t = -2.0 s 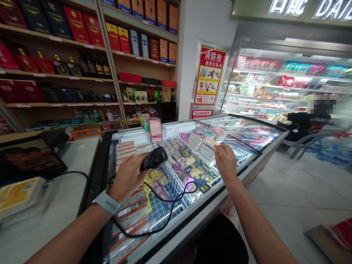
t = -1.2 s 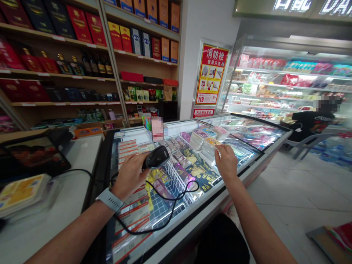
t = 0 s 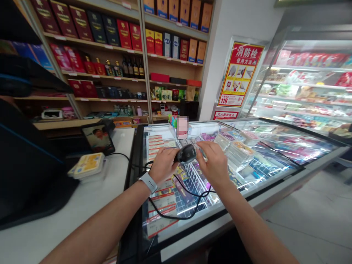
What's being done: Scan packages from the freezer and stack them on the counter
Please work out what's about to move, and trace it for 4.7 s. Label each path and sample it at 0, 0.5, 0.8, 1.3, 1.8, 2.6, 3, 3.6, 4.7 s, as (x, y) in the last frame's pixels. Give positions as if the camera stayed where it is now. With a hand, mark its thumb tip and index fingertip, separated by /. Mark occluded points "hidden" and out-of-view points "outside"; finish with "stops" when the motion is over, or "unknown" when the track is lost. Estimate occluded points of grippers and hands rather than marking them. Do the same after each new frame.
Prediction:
black corded barcode scanner: (185, 154) (184, 154) (184, 154) (182, 154) (183, 154) (183, 154) (178, 156) (184, 155) (183, 155)
clear plastic package with yellow label: (87, 164) (87, 164) (87, 164) (86, 165) (84, 165) (126, 152) (168, 143) (206, 145) (206, 155)
right hand: (199, 151)/(195, 145) (126, 168)/(128, 161) (91, 177)/(92, 159) (90, 171)/(87, 170) (88, 173)/(88, 172) (133, 155)/(127, 152) (182, 142)/(178, 136) (217, 147)/(216, 143) (214, 154)/(214, 151)

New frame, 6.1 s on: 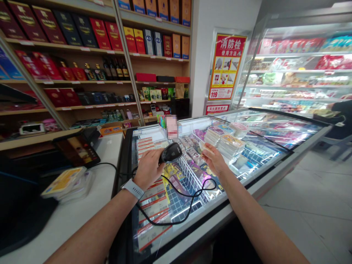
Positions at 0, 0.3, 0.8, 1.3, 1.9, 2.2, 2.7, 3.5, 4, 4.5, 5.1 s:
clear plastic package with yellow label: (203, 148) (205, 147) (204, 146) (201, 145) (195, 135) (191, 138) stops
right hand: (203, 151)/(206, 145) (210, 144)/(205, 151) (215, 143)/(210, 152) (209, 147)/(208, 150) (200, 142)/(204, 139) (197, 143)/(200, 141) stops

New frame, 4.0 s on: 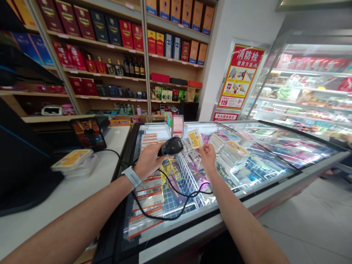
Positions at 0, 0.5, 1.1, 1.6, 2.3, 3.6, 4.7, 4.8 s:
clear plastic package with yellow label: (195, 139) (196, 138) (196, 138) (196, 139) (198, 139) (220, 162) (226, 160) (225, 160)
right hand: (200, 147)/(203, 146) (201, 146)/(204, 146) (201, 146)/(204, 146) (200, 146)/(204, 146) (203, 146)/(206, 146) (218, 170)/(214, 163) (224, 168)/(220, 160) (223, 167)/(221, 159)

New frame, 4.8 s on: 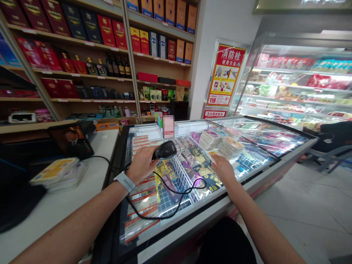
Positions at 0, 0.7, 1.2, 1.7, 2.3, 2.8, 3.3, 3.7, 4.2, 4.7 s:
clear plastic package with yellow label: (55, 170) (55, 170) (55, 170) (55, 170) (55, 170) (51, 176) (47, 181) (44, 179) (124, 142) (187, 138)
right hand: (214, 163)/(211, 155) (205, 159)/(205, 153) (184, 151)/(184, 143) (124, 161)/(122, 151) (45, 191)/(47, 169) (56, 180)/(52, 181) (56, 186)/(50, 182) (60, 177)/(57, 175) (128, 149)/(130, 142) (191, 141)/(191, 138)

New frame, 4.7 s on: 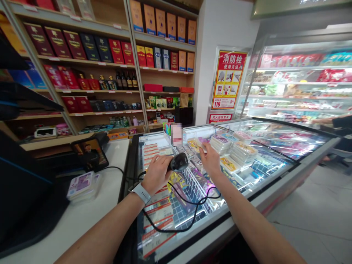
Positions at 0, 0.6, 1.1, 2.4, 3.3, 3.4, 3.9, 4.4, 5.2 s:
clear plastic package with yellow label: (196, 145) (197, 153) (196, 157) (197, 155) (201, 155) (201, 154) (200, 154) (199, 146) (199, 143)
right hand: (201, 148)/(201, 145) (204, 155)/(203, 152) (202, 159)/(201, 155) (200, 160)/(199, 152) (207, 156)/(207, 150) (207, 157)/(206, 150) (207, 157)/(206, 152) (205, 151)/(209, 150) (205, 150)/(209, 149)

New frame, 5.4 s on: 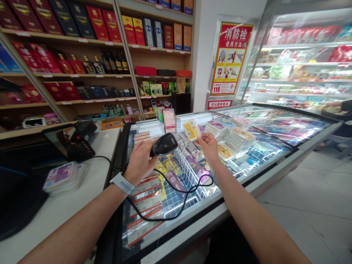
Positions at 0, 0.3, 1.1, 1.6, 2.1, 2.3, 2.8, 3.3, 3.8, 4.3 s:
clear plastic package with yellow label: (192, 130) (191, 131) (191, 130) (199, 134) (222, 149) stops
right hand: (198, 137)/(202, 136) (198, 137)/(202, 136) (197, 138)/(202, 136) (204, 140)/(208, 138) (230, 154)/(227, 153) (231, 156)/(228, 156) (227, 157)/(226, 159) (184, 141)/(180, 139) (176, 137)/(174, 135) (177, 137)/(173, 134)

